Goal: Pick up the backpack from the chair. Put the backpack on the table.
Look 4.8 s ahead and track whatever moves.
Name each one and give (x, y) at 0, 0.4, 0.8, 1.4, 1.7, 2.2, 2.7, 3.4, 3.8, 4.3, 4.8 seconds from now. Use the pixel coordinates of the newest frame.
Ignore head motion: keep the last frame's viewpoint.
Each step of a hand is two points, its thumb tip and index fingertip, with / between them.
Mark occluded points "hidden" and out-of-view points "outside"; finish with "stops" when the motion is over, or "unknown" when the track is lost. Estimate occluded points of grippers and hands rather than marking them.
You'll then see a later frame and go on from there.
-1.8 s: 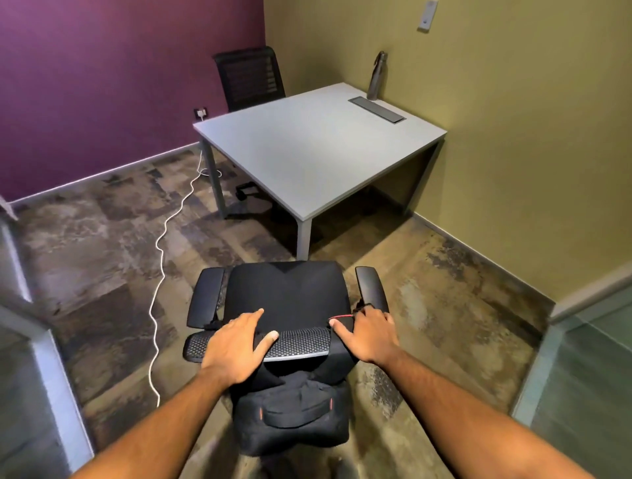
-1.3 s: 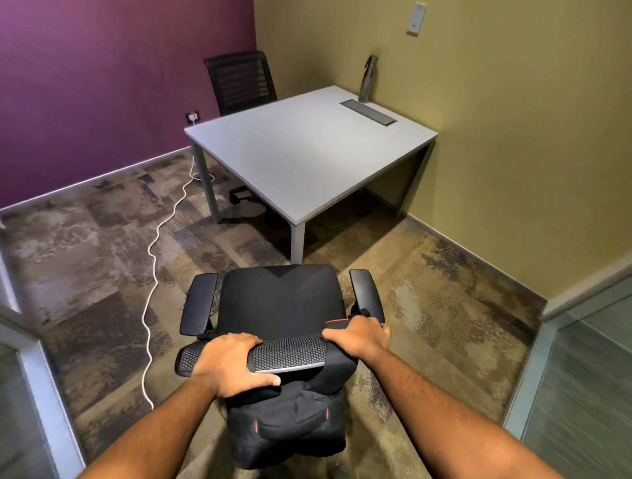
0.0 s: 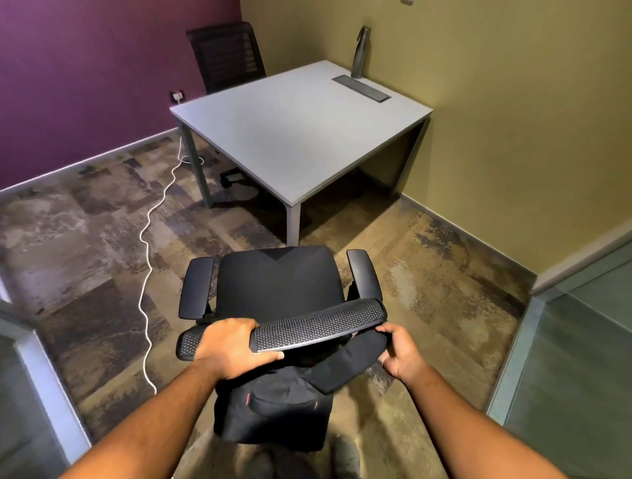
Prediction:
black Lenovo backpack: (276, 407) (271, 409) (271, 409) (268, 413) (268, 412) (251, 428) (238, 454) (316, 429) (405, 411) (508, 378) (528, 277)
left hand: (285, 354)/(258, 333) (284, 353)/(257, 331) (284, 351)/(256, 330) (281, 348)/(253, 330) (260, 350)/(241, 327) (162, 334)/(161, 341) (215, 386)/(215, 376) (325, 388)/(311, 394) (410, 368)/(393, 374) (497, 333)/(479, 337) (523, 247)/(511, 250)
right hand: (377, 334)/(371, 326) (341, 353)/(342, 357) (279, 391)/(282, 395) (277, 400)/(283, 417) (275, 394)/(286, 408) (246, 387)/(262, 399) (240, 403)/(257, 416) (328, 401)/(332, 415) (419, 380)/(424, 393) (500, 337)/(500, 350) (530, 247)/(535, 260)

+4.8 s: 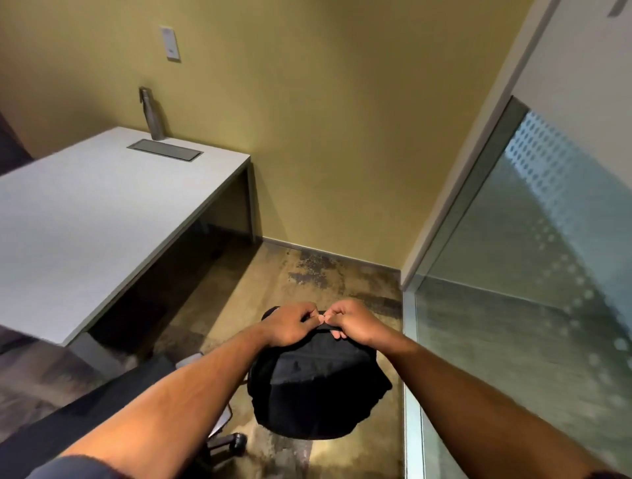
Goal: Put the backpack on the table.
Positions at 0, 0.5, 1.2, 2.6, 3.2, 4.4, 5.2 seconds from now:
black Lenovo backpack: (316, 380) (300, 287) (281, 200) (192, 123) (198, 131) (200, 136) (205, 133)
left hand: (321, 318)/(311, 327) (297, 224)/(286, 230) (271, 124)/(262, 134) (177, 45)/(169, 48) (185, 57)/(183, 63) (163, 111)/(174, 140) (174, 109)/(177, 125)
right hand: (325, 319)/(332, 335) (301, 229)/(301, 231) (276, 129)/(280, 131) (182, 50)/(180, 53) (190, 62)/(190, 66) (183, 73)/(180, 62) (187, 72)/(183, 62)

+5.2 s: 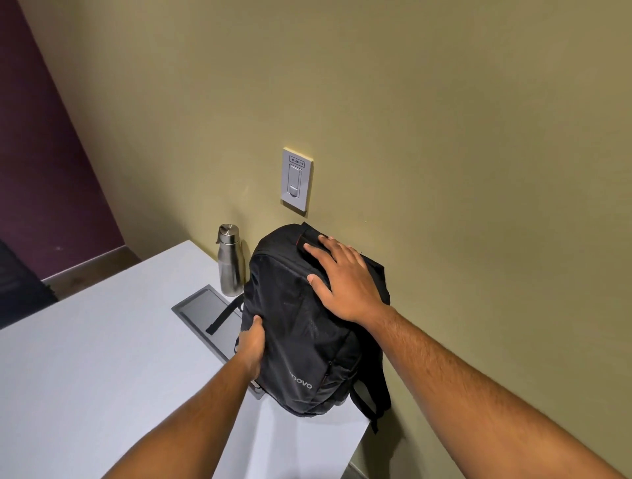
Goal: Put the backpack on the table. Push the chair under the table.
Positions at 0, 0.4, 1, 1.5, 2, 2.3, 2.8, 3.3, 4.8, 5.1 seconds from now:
left hand: (259, 313)/(257, 331) (256, 333)/(238, 298) (244, 385)/(222, 328) outside outside unknown
right hand: (311, 271)/(309, 241) (309, 294)/(319, 251) (311, 379)/(326, 323) outside/(384, 441) outside outside unknown

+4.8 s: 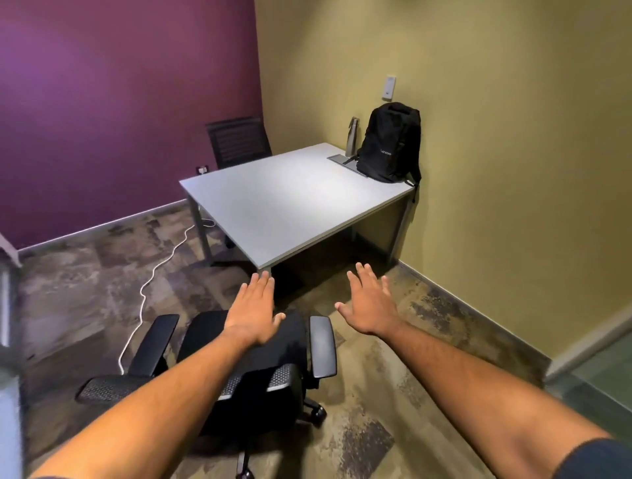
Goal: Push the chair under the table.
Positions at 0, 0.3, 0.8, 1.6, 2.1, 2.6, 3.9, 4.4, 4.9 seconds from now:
black mesh office chair with armrests: (247, 370) (247, 370) (247, 370) (239, 374) (238, 385) (234, 421) (292, 436) (319, 406) (341, 377)
left hand: (283, 309)/(269, 274) (229, 335)/(220, 295) (147, 384)/(145, 340) (160, 395)/(152, 400) (147, 430)/(136, 431) outside outside (248, 420)/(252, 406) (304, 373)/(289, 372)
right hand: (336, 301)/(350, 270) (293, 327)/(313, 293) (216, 378)/(247, 340) (206, 394)/(240, 386) (196, 427)/(233, 430) outside outside (298, 448)/(324, 460) (350, 390)/(370, 397)

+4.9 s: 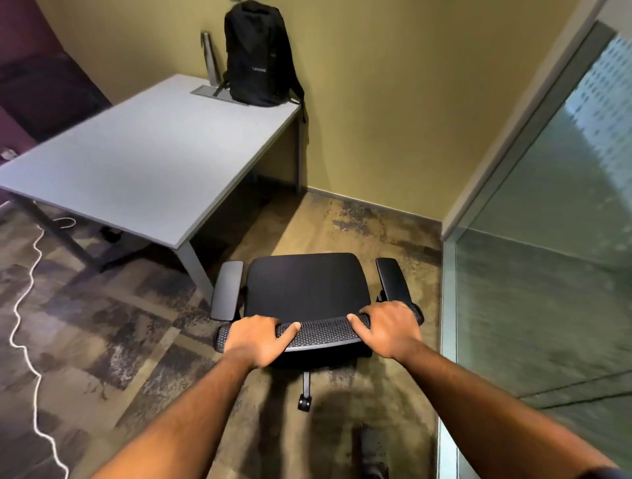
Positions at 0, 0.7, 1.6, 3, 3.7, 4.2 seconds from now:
black mesh office chair with armrests: (310, 310) (336, 234) (322, 171) (310, 130) (288, 123) (277, 127)
left hand: (300, 323)/(279, 330) (336, 242)/(313, 265) (327, 170)/(312, 193) (311, 126)/(303, 150) (282, 119)/(271, 136) (265, 122)/(260, 138)
right hand: (348, 314)/(362, 311) (366, 230)/(371, 230) (345, 154)/(347, 163) (314, 111)/(311, 119) (289, 105)/(290, 114) (279, 114)/(284, 119)

